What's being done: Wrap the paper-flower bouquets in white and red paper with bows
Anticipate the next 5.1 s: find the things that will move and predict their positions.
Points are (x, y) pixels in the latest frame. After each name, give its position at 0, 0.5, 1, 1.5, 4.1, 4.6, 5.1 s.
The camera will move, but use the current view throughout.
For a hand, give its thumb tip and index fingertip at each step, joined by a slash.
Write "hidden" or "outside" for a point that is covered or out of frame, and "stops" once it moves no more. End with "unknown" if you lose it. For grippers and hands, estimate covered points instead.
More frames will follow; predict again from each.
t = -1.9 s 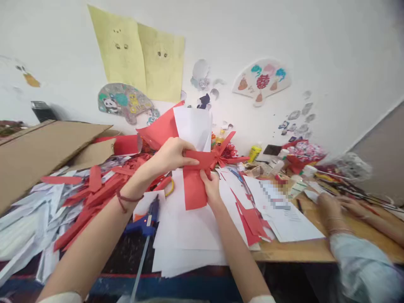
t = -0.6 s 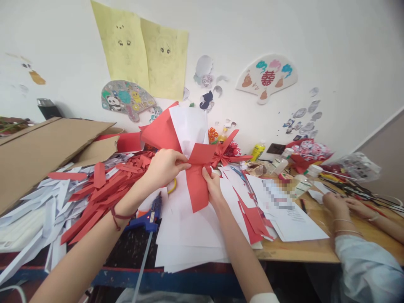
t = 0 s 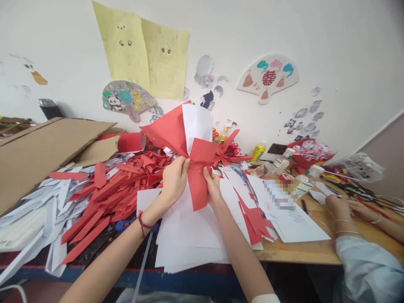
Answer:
paper-flower bouquet wrapped in red and white paper: (191, 147) (192, 147) (194, 145) (193, 147) (201, 149) (191, 146) (194, 150)
left hand: (189, 160)/(187, 171) (187, 161)/(188, 170) (192, 165)/(189, 171) (191, 166)/(189, 159) (195, 177)/(196, 172) (197, 164)/(194, 159) (201, 164)/(200, 159)

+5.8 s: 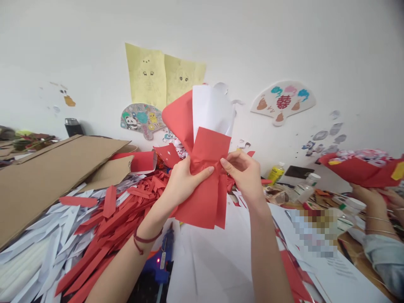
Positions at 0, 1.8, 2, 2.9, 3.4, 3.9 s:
paper-flower bouquet wrapped in red and white paper: (202, 147) (209, 138) (209, 139) (226, 146) (200, 150) (195, 150)
left hand: (213, 167)/(208, 160) (202, 166)/(198, 150) (202, 168)/(199, 149) (211, 162)/(210, 165) (212, 163)/(213, 168) (206, 164)/(207, 170)
right hand: (222, 158)/(226, 160) (200, 167)/(203, 155) (203, 162)/(207, 151) unknown

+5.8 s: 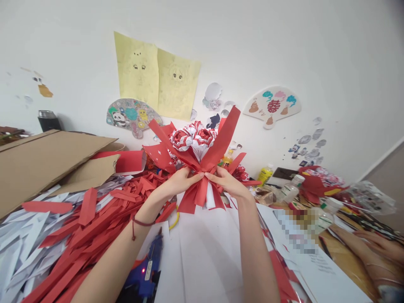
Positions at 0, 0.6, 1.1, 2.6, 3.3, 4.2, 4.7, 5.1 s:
paper-flower bouquet wrapped in red and white paper: (198, 157) (197, 157) (198, 158) (228, 156) (232, 163) (216, 150) (221, 144) (224, 143)
right hand: (206, 173)/(203, 171) (204, 179)/(199, 170) (203, 181)/(199, 170) (199, 167)/(201, 155) unknown

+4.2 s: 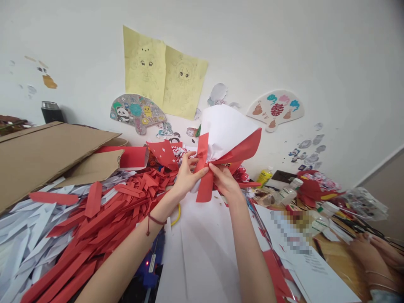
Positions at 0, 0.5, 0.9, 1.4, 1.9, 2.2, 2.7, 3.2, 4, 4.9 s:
paper-flower bouquet wrapped in red and white paper: (221, 150) (227, 145) (231, 144) (231, 143) (232, 143) (234, 143) (240, 143) (241, 142) (228, 147) (223, 144)
left hand: (209, 167)/(198, 154) (216, 170)/(209, 152) (210, 172)/(209, 149) (212, 180)/(215, 147) (206, 183)/(215, 148) (202, 187)/(213, 150) (200, 184)/(210, 158) (210, 194)/(212, 158) (216, 192)/(210, 169) (127, 270)/(146, 250)
right hand: (209, 164)/(206, 161) (219, 164)/(217, 159) (216, 165)/(217, 153) (213, 165)/(215, 155) (212, 167)/(218, 153) (216, 165)/(219, 153) (219, 165)/(221, 158) (219, 170)/(221, 158) (252, 161)/(225, 153) (240, 157)/(218, 152)

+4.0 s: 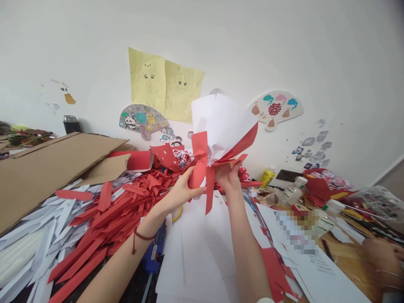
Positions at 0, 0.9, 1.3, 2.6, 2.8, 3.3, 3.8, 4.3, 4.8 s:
paper-flower bouquet wrapped in red and white paper: (218, 146) (215, 144) (220, 142) (219, 142) (216, 140) (210, 139) (210, 137) (213, 137) (203, 144)
blue hot glue gun: (154, 251) (154, 251) (161, 251) (165, 247) (178, 244) (182, 236) (180, 240) (180, 238) (179, 228)
left hand: (208, 187)/(204, 168) (132, 256)/(149, 242) (140, 258)/(156, 242) (146, 258)/(159, 233) (156, 260)/(169, 228) (162, 254)/(171, 222) (159, 259)/(169, 224) (162, 257)/(169, 222) (161, 246)/(168, 219)
right hand: (240, 158)/(218, 153) (230, 156)/(213, 152) (233, 155)/(215, 151) (234, 153)/(224, 150) (229, 154)/(217, 151) (225, 155)/(210, 153) (222, 155)/(209, 150) (223, 154)/(213, 154) (218, 151)/(203, 149)

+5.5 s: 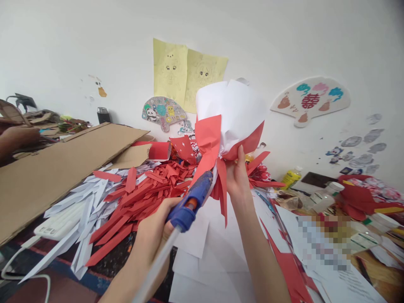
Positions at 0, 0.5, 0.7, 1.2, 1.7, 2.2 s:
paper-flower bouquet wrapped in red and white paper: (225, 139) (237, 138) (248, 133) (237, 135) (231, 135) (225, 137)
blue hot glue gun: (191, 205) (156, 230) (180, 242) (199, 247) stops
left hand: (177, 217)/(182, 214) (136, 239)/(158, 215) (166, 249)/(175, 235) (204, 214)/(203, 192) (197, 205)/(210, 186) (194, 196)/(213, 180)
right hand: (240, 144)/(223, 140) (252, 144)/(238, 139) (258, 145)/(249, 139) (254, 143)/(233, 139) (248, 143)/(229, 138) (245, 143)/(224, 138)

